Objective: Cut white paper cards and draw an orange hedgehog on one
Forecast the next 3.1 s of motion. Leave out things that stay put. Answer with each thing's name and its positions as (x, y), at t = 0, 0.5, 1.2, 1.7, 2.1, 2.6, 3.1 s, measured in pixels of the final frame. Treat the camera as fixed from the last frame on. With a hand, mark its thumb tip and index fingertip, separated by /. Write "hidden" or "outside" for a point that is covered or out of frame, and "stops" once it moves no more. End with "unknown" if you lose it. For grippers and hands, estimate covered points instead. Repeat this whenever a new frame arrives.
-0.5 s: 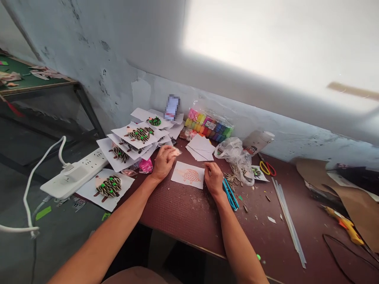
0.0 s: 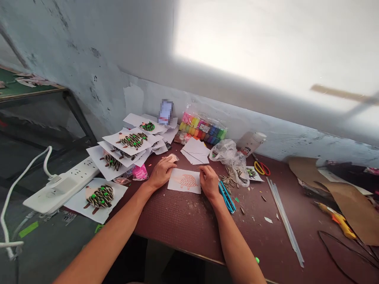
right hand: (202, 170)/(197, 169) (202, 172)/(196, 170) (199, 171)/(194, 168) (187, 158)/(193, 150) (190, 160)/(188, 163) (190, 161)/(195, 161) (186, 161)/(191, 161)

